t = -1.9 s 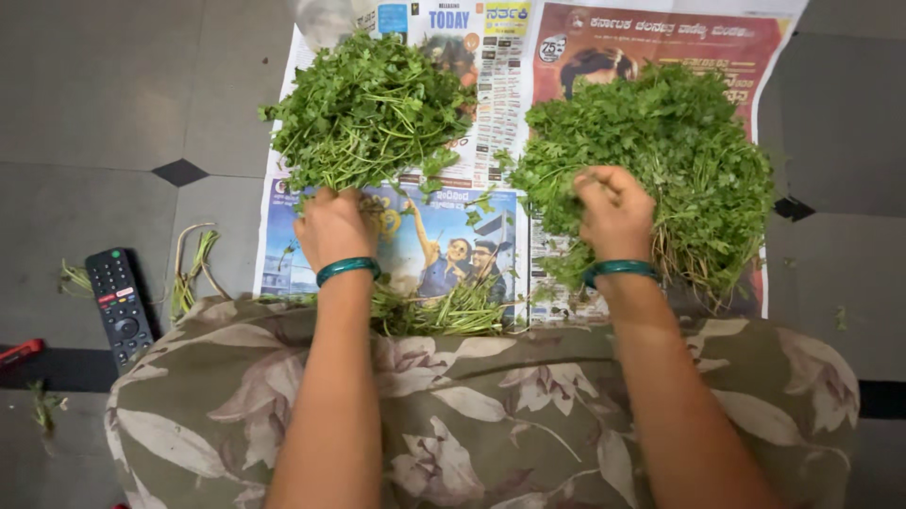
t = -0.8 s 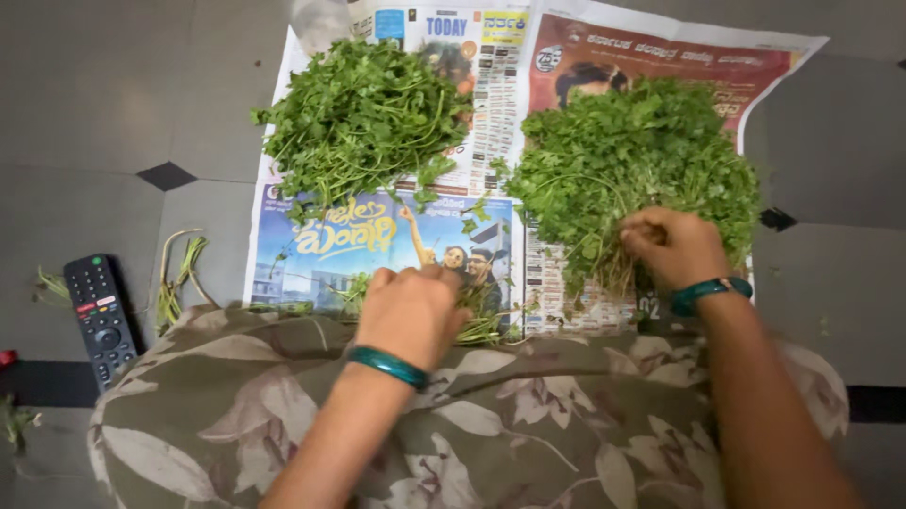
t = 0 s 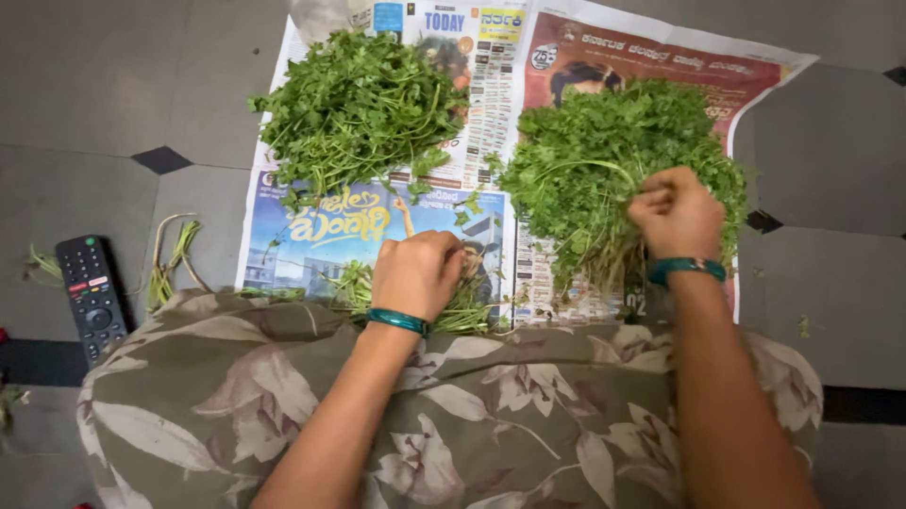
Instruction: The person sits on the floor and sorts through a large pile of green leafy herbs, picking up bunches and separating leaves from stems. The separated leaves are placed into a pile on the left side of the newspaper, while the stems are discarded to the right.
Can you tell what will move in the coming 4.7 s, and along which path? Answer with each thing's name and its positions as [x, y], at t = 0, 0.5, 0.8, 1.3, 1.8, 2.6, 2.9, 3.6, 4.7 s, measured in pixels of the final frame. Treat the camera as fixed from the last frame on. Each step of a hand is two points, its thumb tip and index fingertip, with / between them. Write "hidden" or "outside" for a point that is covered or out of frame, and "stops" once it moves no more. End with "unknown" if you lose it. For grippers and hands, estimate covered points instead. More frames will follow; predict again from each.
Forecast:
leafy coriander sprig: [583, 173] [551, 187] [533, 222] [524, 236] [515, 251] [494, 256] [482, 264] [641, 281] hidden
left hand: [459, 254]/[455, 254] [514, 268]/[513, 249] [501, 243]/[507, 251] [435, 245]/[445, 260] [448, 250]/[456, 266] [472, 259]/[479, 277] [471, 265]/[474, 280] [442, 260]/[443, 257] [592, 270]/[622, 238]
right hand: [637, 203]/[647, 185] [557, 245]/[571, 224] [518, 273]/[535, 241] [601, 228]/[614, 202] [521, 262]/[510, 248] [503, 261]/[496, 246] [492, 275]/[483, 263] [661, 185]/[654, 186] [660, 208]/[670, 185]

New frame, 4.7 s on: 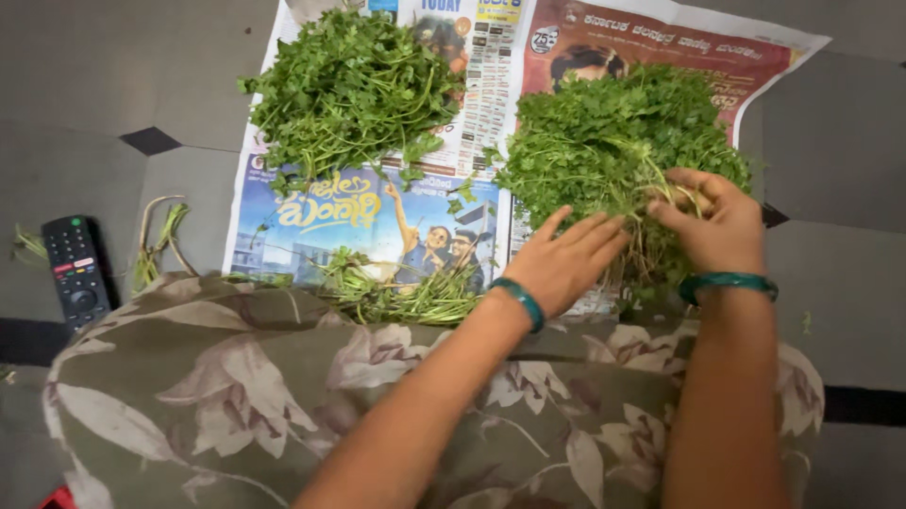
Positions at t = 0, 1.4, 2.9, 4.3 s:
small bunch of coriander sprigs: [637, 173] [558, 239] [521, 254] [486, 273]
left hand: [589, 262]/[621, 230] [490, 227]/[490, 200] [444, 179]/[461, 181] [411, 176]/[428, 175]
right hand: [661, 200]/[671, 176] [585, 211]/[570, 201] [567, 192]/[545, 196] [538, 208]/[520, 210]

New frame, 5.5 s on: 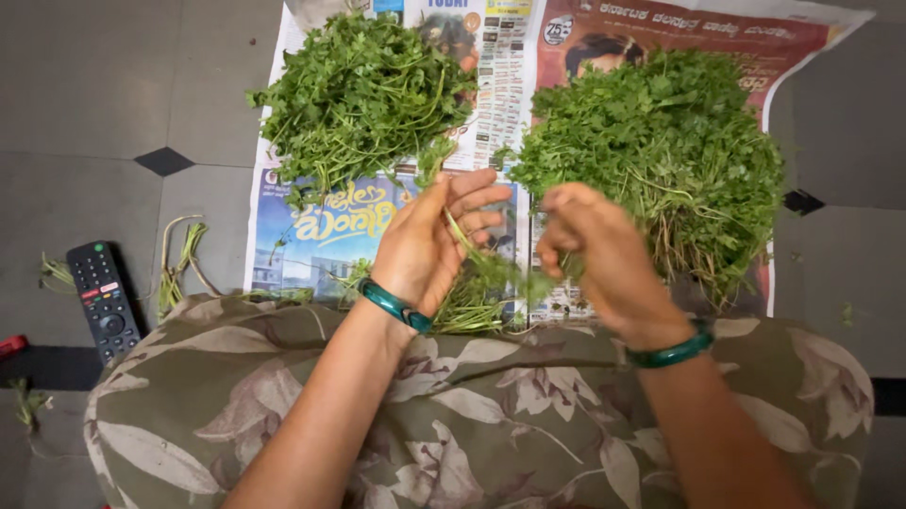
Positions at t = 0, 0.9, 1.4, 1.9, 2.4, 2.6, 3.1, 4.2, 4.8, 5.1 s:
small bunch of coriander sprigs: [498, 269] [505, 284] [495, 293] [522, 309] outside outside hidden hidden hidden hidden
leafy coriander sprig: hidden hidden hidden hidden hidden hidden hidden [577, 205] [537, 197] [520, 223]
left hand: [438, 175]/[487, 177] [495, 216]/[474, 246] [491, 207]/[481, 228] [442, 196]/[439, 210] [473, 289]/[468, 292] [481, 290]/[474, 294] [479, 274]/[475, 272] [556, 234]/[569, 247] [452, 262]/[465, 266] [456, 264]/[463, 269]
right hand: [561, 202]/[546, 211] [506, 252]/[494, 250] [518, 235]/[501, 238] [557, 228]/[540, 225] [452, 52]/[456, 13] [308, 98]/[290, 22] [485, 147]/[480, 103] [584, 255]/[582, 240] [628, 167]/[636, 142] [556, 221]/[557, 199]

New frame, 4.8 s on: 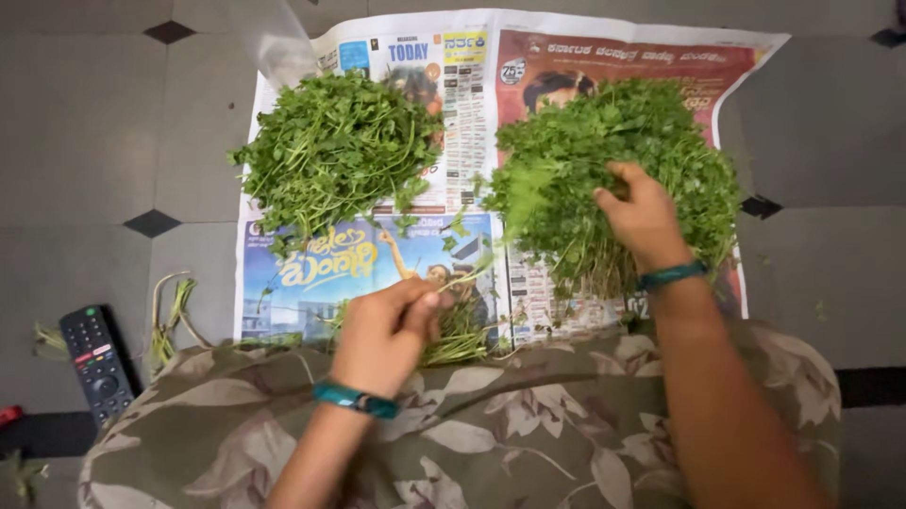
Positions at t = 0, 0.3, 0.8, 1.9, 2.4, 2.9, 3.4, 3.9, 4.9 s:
leafy coriander sprig: [507, 226] [492, 253] [482, 292] [392, 146] hidden hidden hidden hidden hidden
left hand: [432, 295]/[446, 298] [437, 297]/[445, 300] [465, 300]/[473, 314] [468, 353]/[472, 318] [482, 320]/[476, 301] [478, 303]/[476, 299] [482, 302]/[480, 297] [481, 302]/[477, 299] [469, 335]/[461, 313]
right hand: [594, 189]/[599, 164] [523, 249]/[522, 229] [488, 294]/[482, 292] [383, 185]/[365, 177] [671, 239]/[668, 232] [656, 224]/[654, 208] [658, 214]/[657, 214] [662, 199]/[664, 203] [614, 203]/[615, 194]

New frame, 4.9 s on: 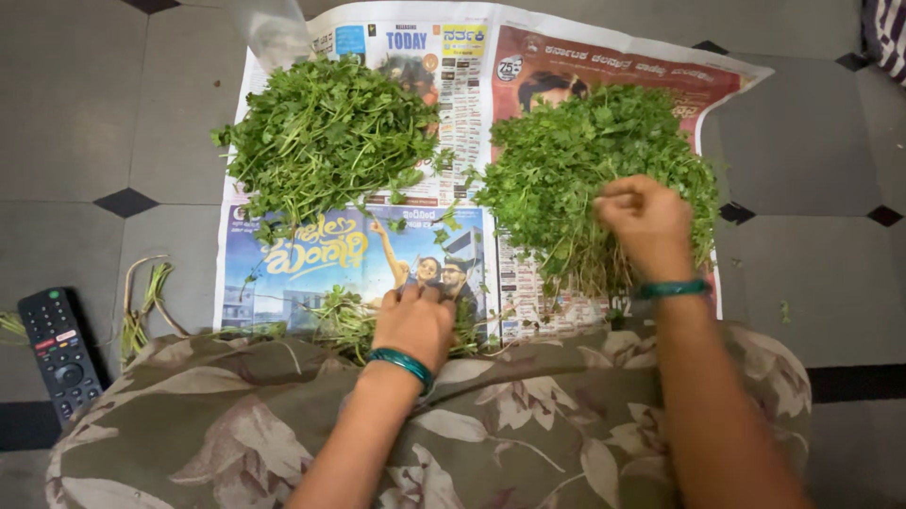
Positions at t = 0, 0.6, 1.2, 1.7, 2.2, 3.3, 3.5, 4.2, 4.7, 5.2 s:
long-stemmed coriander bunch: [602, 177] [612, 150] [666, 192] [613, 182] [505, 291] [486, 261] [478, 267] [476, 272] [513, 316] [515, 278]
left hand: [456, 329]/[448, 307] [466, 312]/[461, 290] [540, 275]/[538, 249] [557, 229]/[557, 223] [445, 247]/[459, 246] [445, 247]/[434, 218] [458, 251]/[453, 256] [467, 259]/[468, 267] [456, 267]/[460, 283] [448, 250]/[451, 265]
right hand: [602, 204]/[603, 195] [642, 176]/[647, 169] [663, 216]/[656, 216] [619, 186]/[590, 185] [554, 259]/[561, 191] [503, 263]/[490, 246] [497, 265]/[487, 247] [486, 271]/[481, 251] [508, 255]/[494, 255] [571, 212]/[553, 199]

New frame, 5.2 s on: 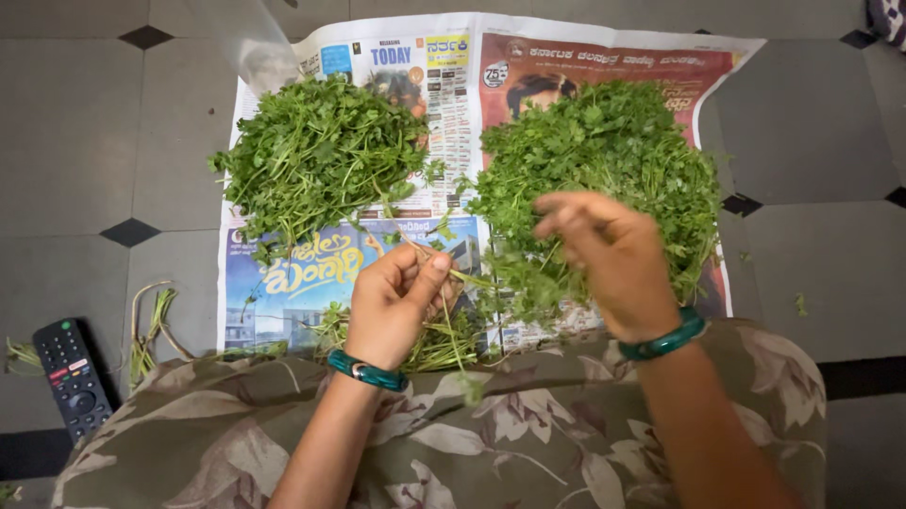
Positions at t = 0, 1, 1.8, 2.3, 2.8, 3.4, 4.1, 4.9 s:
long-stemmed coriander bunch: [510, 286] [473, 294] [483, 304] [582, 253] [824, 217] [484, 316] [569, 254] [633, 250]
left hand: [442, 261]/[446, 276] [448, 253]/[438, 283] [461, 261]/[454, 288] [431, 254]/[432, 281] [400, 240]/[400, 271] [441, 241]/[441, 262] [413, 221]/[418, 249] [497, 275]/[488, 280]
right hand: [561, 216]/[543, 205] [474, 295]/[465, 271] [490, 287]/[478, 275] [664, 176]/[659, 167] outside [476, 269]/[468, 267] [617, 182]/[623, 170] [704, 167]/[708, 171]

